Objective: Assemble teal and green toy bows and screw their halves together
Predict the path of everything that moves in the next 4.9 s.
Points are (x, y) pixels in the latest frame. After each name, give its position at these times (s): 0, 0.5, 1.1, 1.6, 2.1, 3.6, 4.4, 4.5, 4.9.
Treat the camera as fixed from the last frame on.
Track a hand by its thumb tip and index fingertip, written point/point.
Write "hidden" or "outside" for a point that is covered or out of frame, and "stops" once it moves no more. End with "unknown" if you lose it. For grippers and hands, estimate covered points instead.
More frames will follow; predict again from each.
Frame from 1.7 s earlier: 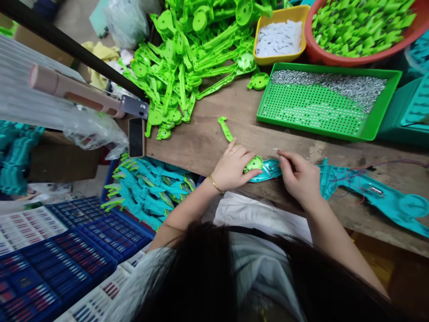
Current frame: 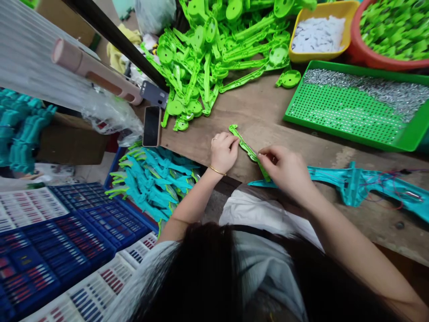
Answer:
green bow limb inner half: (249, 151) (247, 149) (246, 146) (247, 147) (247, 149) (255, 158) stops
left hand: (238, 138)/(238, 141) (239, 139)/(241, 142) (239, 142)/(240, 139) (240, 138)/(239, 140) (239, 148)/(241, 141) (254, 157)/(258, 153) stops
right hand: (260, 156)/(258, 156) (254, 155)/(253, 154) (252, 156)/(252, 155) (253, 155)/(251, 155) (250, 161)/(248, 161) (270, 160)/(267, 161) (260, 157)/(253, 156) (259, 156)/(253, 157) (262, 159)/(261, 161)

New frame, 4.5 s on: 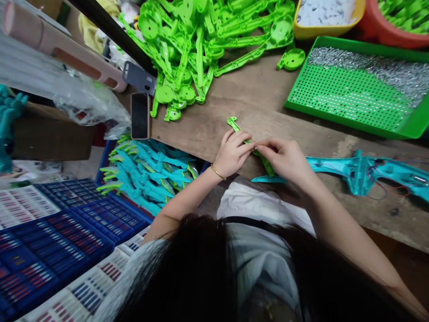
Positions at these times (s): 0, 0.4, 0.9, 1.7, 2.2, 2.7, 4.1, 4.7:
teal toy bow half with wires: (360, 172) (360, 172) (360, 172) (360, 172) (360, 172) (360, 172) (366, 161) (374, 164)
green bow limb inner half: (251, 146) (253, 148) (250, 152) (250, 154) (249, 155) (249, 151) (250, 155) (250, 151)
left hand: (251, 149)/(257, 145) (251, 146)/(255, 144) (247, 148)/(250, 151) (247, 149)/(250, 151) (247, 149)/(249, 151) (251, 153)/(249, 151) (255, 165)/(259, 162) (296, 184)/(294, 162)
right hand: (259, 147)/(252, 148) (261, 150)/(260, 152) (256, 154)/(259, 154) (255, 154)/(260, 156) (253, 157)/(257, 157) (260, 157)/(261, 157) (292, 162)/(292, 166) (304, 163)/(302, 164)

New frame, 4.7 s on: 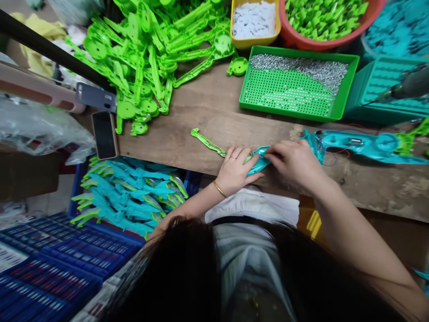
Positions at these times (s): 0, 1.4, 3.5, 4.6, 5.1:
green bow limb inner half: (221, 152) (217, 151) (227, 145) (222, 143) (223, 143)
translucent plastic blade insert: hidden hidden (338, 186) (217, 147) (218, 147)
left hand: (263, 175)/(258, 155) (260, 171)/(257, 155) (201, 136)/(198, 127) (204, 129)/(200, 122) (204, 128)/(200, 123)
right hand: (266, 155)/(266, 156) (286, 145)/(286, 145) (301, 181)/(324, 167) (234, 160)/(235, 145) (238, 156)/(240, 146)

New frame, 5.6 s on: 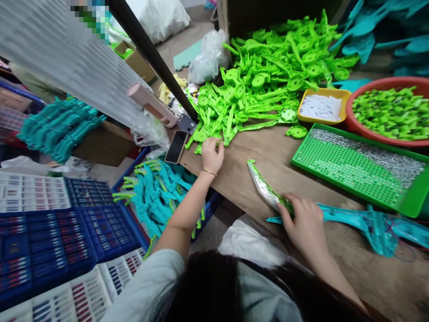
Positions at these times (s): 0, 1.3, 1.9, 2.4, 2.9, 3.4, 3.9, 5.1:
green bow limb inner half: (268, 187) (267, 189) (268, 188) (274, 195) (274, 195) (264, 188) stops
green bow limb cover half: hidden hidden (230, 96) (280, 177) (287, 185) (267, 186) (269, 189) (264, 187)
left hand: (222, 142)/(223, 141) (220, 108)/(218, 100) (235, 105)/(230, 94) (238, 164)/(246, 160) (247, 162)/(248, 156) (247, 161)/(247, 155) (250, 163)/(250, 156) (271, 189)/(261, 180)
right hand: (278, 204)/(282, 196) (276, 207)/(279, 198) (275, 207)/(279, 198) (310, 210)/(334, 183) (296, 210)/(300, 194) (274, 204)/(278, 193) (275, 207)/(277, 196) (265, 201)/(274, 208)

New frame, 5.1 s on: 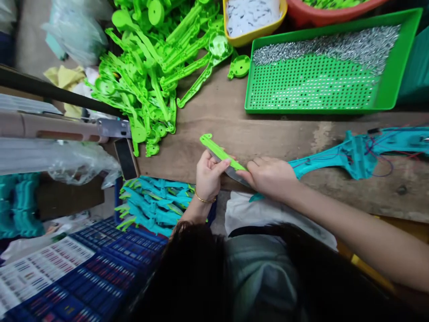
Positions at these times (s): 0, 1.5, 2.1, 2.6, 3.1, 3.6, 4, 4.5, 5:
teal toy bow half with wires: (357, 154) (364, 146) (364, 147) (368, 146) (370, 144) (378, 142) (359, 145) (363, 162) (357, 168)
green bow limb inner half: (229, 163) (225, 171) (223, 172) (229, 178) (225, 180) (227, 178) (232, 158) (232, 158) (229, 154)
translucent plastic blade insert: (233, 174) (233, 184) (231, 183) (230, 183) (230, 175) (230, 168) (229, 163) (222, 159) (219, 151)
green bow limb cover half: (229, 159) (225, 167) (223, 168) (229, 173) (225, 176) (227, 174) (233, 156) (233, 156) (230, 152)
left hand: (233, 161)/(223, 152) (238, 178)/(234, 168) (226, 174)/(225, 163) (228, 182)/(224, 164) (252, 186)/(245, 174) (256, 183)/(249, 173) (241, 162)/(226, 147) (261, 174)/(264, 164) (254, 175)/(252, 162)
right hand: (237, 173)/(251, 172) (239, 179)/(241, 181) (232, 175)/(232, 176) (248, 184)/(245, 180) (251, 181)/(248, 185) (256, 179)/(252, 178) (270, 163)/(265, 154) (284, 156)/(275, 144) outside

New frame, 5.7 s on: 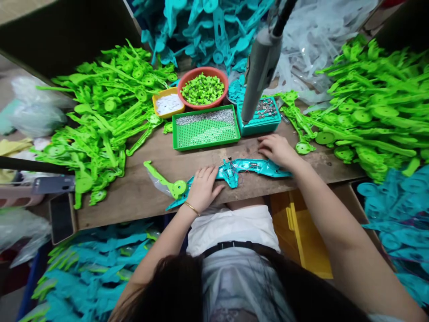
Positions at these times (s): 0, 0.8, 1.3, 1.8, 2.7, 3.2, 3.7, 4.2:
teal toy bow half with wires: (229, 173) (227, 181) (227, 180) (226, 181) (236, 178) (231, 178) (229, 176) (246, 171)
left hand: (223, 185)/(219, 168) (216, 190)/(219, 182) (214, 188)/(217, 183) (215, 189)/(216, 181) (241, 192)/(243, 180) (240, 193)/(242, 179) (238, 192)/(241, 178) (307, 109)/(307, 107)
right hand: (259, 150)/(255, 149) (331, 142)/(328, 136) unknown

